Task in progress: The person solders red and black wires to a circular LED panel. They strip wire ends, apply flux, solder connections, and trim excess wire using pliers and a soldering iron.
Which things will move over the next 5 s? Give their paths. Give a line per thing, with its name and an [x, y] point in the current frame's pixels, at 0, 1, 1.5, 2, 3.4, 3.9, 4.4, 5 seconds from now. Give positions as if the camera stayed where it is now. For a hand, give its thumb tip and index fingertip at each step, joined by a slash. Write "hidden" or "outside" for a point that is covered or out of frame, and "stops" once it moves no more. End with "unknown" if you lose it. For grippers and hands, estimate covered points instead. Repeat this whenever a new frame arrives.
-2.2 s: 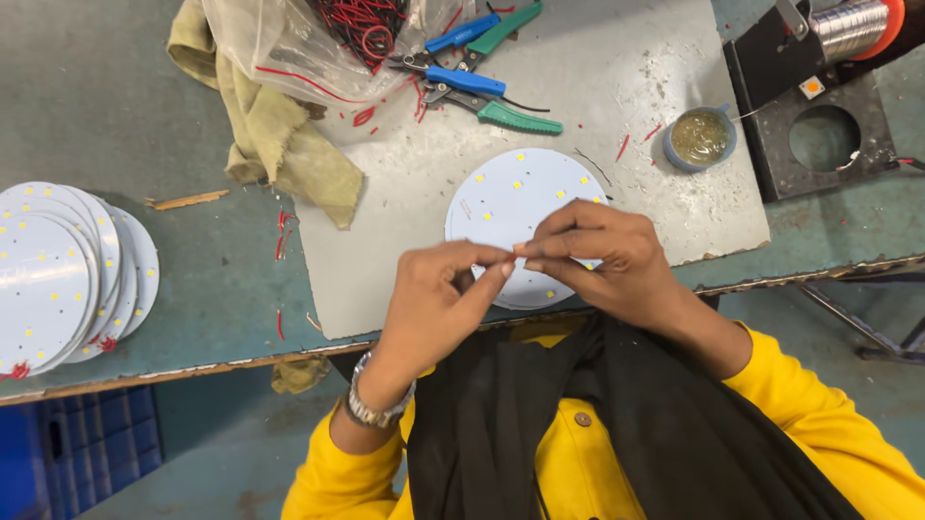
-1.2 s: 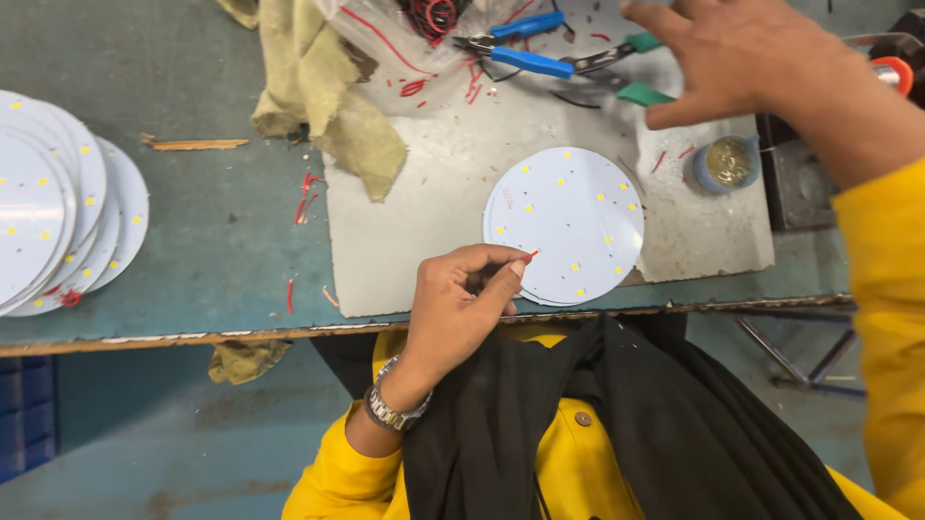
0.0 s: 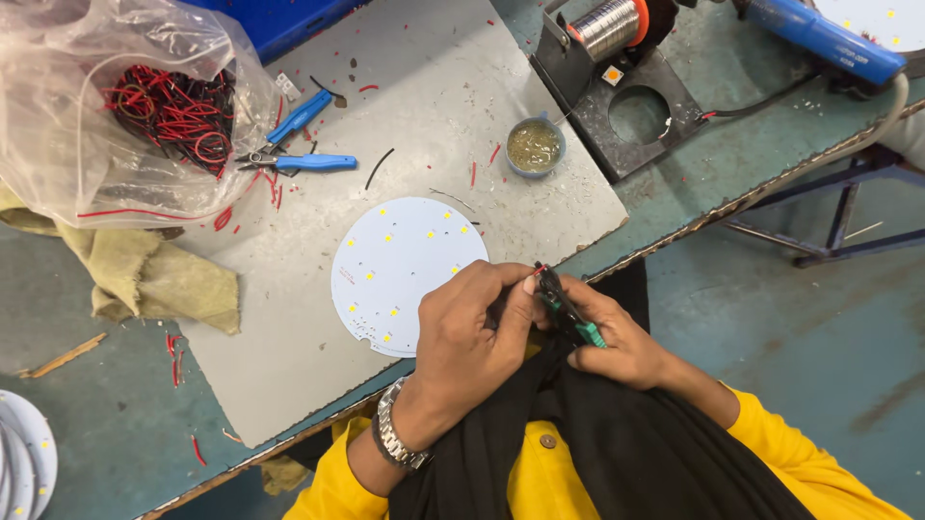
short red wire: [536, 272] [511, 290] [405, 318] [416, 321] [515, 278] stops
green-handled wire stripper: [567, 308] [554, 314] [573, 162] [383, 87] stops
small blue flux cup: [533, 147] [533, 147] [533, 147] [533, 147] [555, 254] [563, 261] stops
left hand: [532, 284]/[530, 275] [506, 300]/[503, 292] [399, 330]/[402, 317] [410, 330]/[409, 323] [504, 285]/[502, 283] stops
right hand: [578, 361]/[532, 288] [569, 356]/[533, 312] [566, 191]/[535, 115] unknown

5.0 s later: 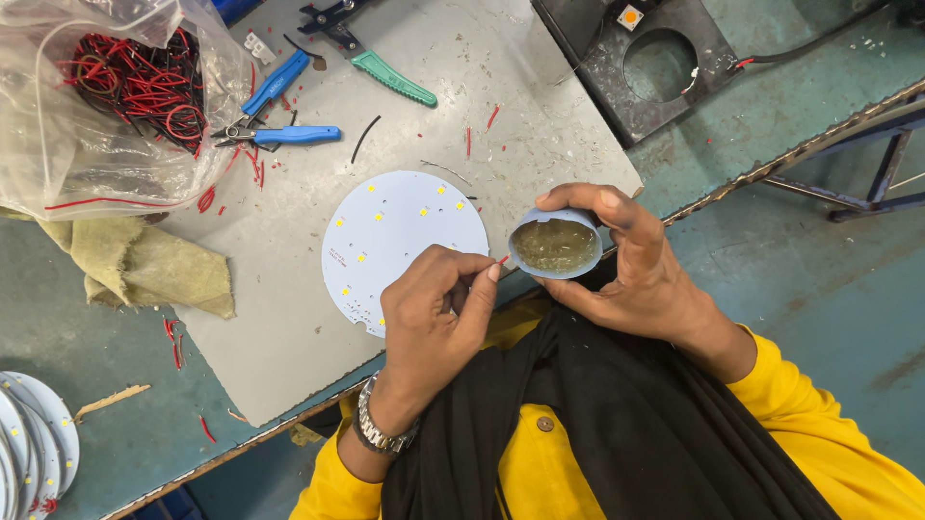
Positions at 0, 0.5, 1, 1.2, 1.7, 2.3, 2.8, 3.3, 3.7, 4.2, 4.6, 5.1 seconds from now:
short red wire: [502, 260] [504, 269] [501, 266] [499, 262] [489, 267] [448, 286] [451, 281] [454, 274] [454, 274] [450, 268] stops
small blue flux cup: [555, 244] [549, 251] [549, 260] [548, 259] [563, 156] [483, 268] [491, 272] [495, 264] stops
left hand: [493, 268]/[488, 267] [497, 278]/[489, 281] [493, 276]/[486, 281] [492, 272]/[484, 277] [480, 275]/[478, 275] [442, 294]/[432, 297] [448, 291]/[437, 296] [449, 288]/[442, 286] [447, 279]/[438, 285] [445, 278]/[437, 283] [446, 278]/[437, 278] [445, 276]/[436, 275]
right hand: [542, 272]/[597, 198] [537, 271]/[582, 216] [537, 278]/[589, 225] [537, 280]/[592, 221] [538, 197]/[609, 77] [485, 284]/[493, 232] [495, 289]/[504, 240] [499, 287]/[516, 225] [502, 292]/[515, 229] [500, 289]/[518, 224] stops

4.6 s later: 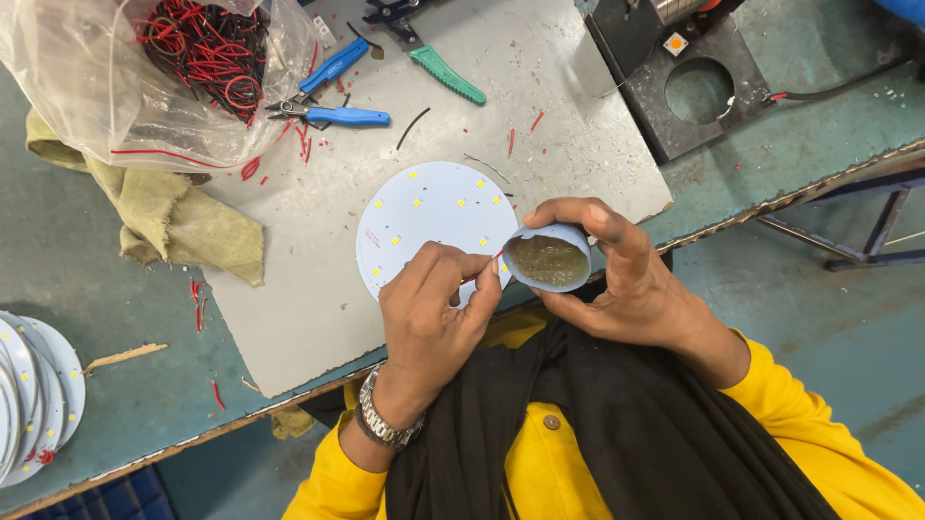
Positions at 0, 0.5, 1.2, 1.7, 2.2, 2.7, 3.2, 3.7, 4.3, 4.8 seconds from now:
short red wire: [497, 256] [500, 252] [503, 273] [501, 275] [506, 271] [404, 300] [375, 309] [388, 304] [380, 306] [379, 304]
small blue flux cup: [546, 257] [548, 255] [548, 261] [544, 266] [591, 163] [569, 148] stops
blue soldering iron: [905, 10] [905, 10] [905, 10] [905, 10] [905, 10] [905, 10] hidden hidden [637, 198] [679, 194]
left hand: [491, 265]/[484, 264] [491, 263]/[485, 260] [499, 278]/[493, 278] [501, 278]/[492, 277] [493, 279]/[490, 275] [399, 308]/[392, 300] [370, 318]/[361, 313] [382, 312]/[373, 309] [378, 315]/[368, 313] [375, 313]/[365, 315]
right hand: [535, 284]/[588, 212] [537, 282]/[590, 209] [538, 286]/[589, 216] [536, 292]/[582, 217] [562, 198]/[643, 91] [740, 101]/[827, 52] unknown

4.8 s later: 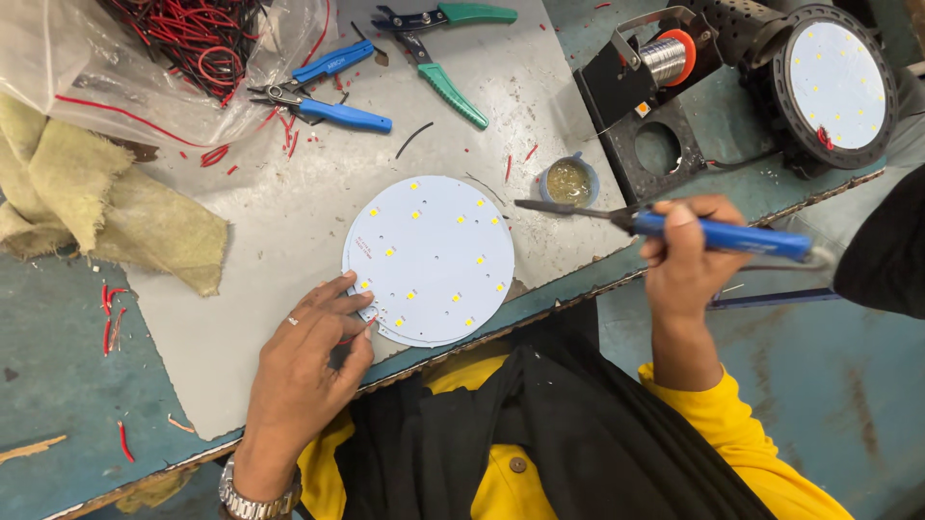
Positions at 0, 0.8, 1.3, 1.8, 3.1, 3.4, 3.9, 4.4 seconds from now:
blue soldering iron: [679, 228] [646, 231] [661, 201] [655, 201] [522, 290] [515, 297] [540, 286] [655, 202]
left hand: [365, 330]/[357, 331] [368, 331]/[358, 333] [369, 331]/[360, 330] [369, 331]/[362, 328] [379, 324]/[375, 311] [380, 322]/[375, 311] [378, 323]/[374, 309] [375, 327]/[369, 320]
right hand: [684, 208]/[678, 214] [638, 216]/[634, 217] [670, 183]/[660, 190] [678, 174]/[666, 190] [540, 266]/[544, 264] [530, 271]/[538, 269] [554, 259]/[572, 245] [656, 176]/[657, 186]

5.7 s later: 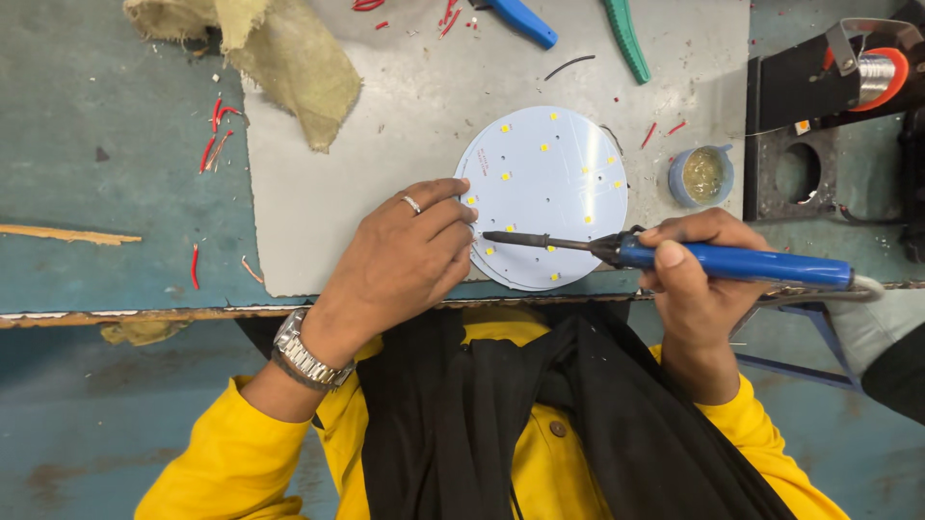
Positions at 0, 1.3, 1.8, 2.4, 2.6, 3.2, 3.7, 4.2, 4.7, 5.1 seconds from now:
blue soldering iron: [679, 257] [669, 264] [661, 287] [674, 268] [664, 268] [707, 252] outside outside hidden hidden
left hand: [464, 247]/[462, 237] [465, 243]/[460, 234] [465, 243]/[461, 232] [464, 244]/[461, 233] [463, 244]/[459, 233] [459, 243]/[457, 235] [439, 248]/[446, 232] [423, 270]/[426, 211] [394, 238]/[392, 207] [374, 237]/[371, 213]
right hand: [673, 246]/[663, 247] [642, 252]/[642, 253] [619, 268]/[629, 267] [645, 257]/[646, 258] [635, 258]/[637, 260] [712, 240]/[696, 246] outside outside [679, 253]/[684, 255] [468, 253]/[420, 239]

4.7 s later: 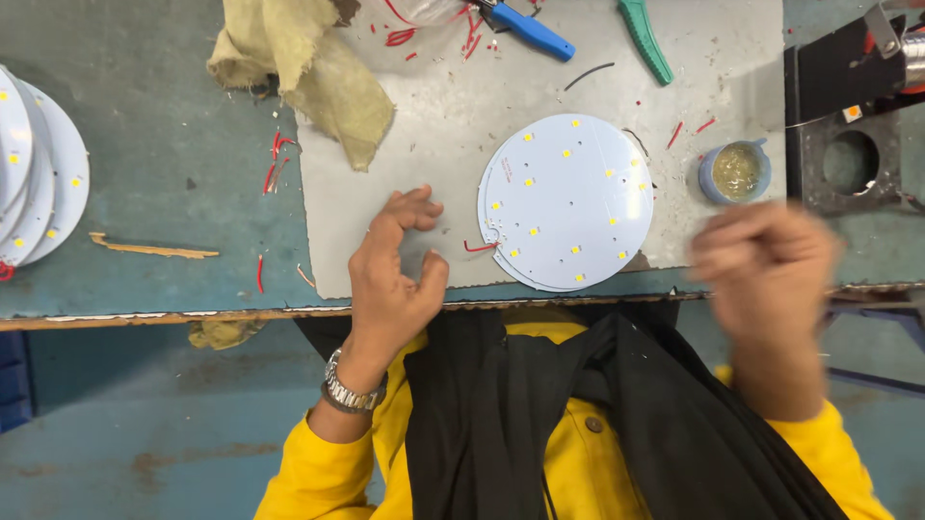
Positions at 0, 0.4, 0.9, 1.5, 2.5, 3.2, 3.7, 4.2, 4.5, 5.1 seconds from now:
short red wire: [480, 247] [486, 241] stops
left hand: [429, 248]/[426, 219] [411, 247]/[407, 225] [483, 254]/[483, 245] [489, 250]/[488, 243] [487, 251]/[477, 249] [486, 251]/[484, 245] [485, 252]/[490, 240] [487, 251]/[485, 246] stops
right hand: [714, 253]/[720, 254] [498, 259]/[452, 247] [514, 227]/[510, 215] [507, 230]/[513, 218] [501, 239]/[495, 227] [503, 232]/[504, 221] [507, 231]/[510, 218] [511, 230]/[511, 216] [508, 232]/[507, 220] [508, 233]/[504, 220]

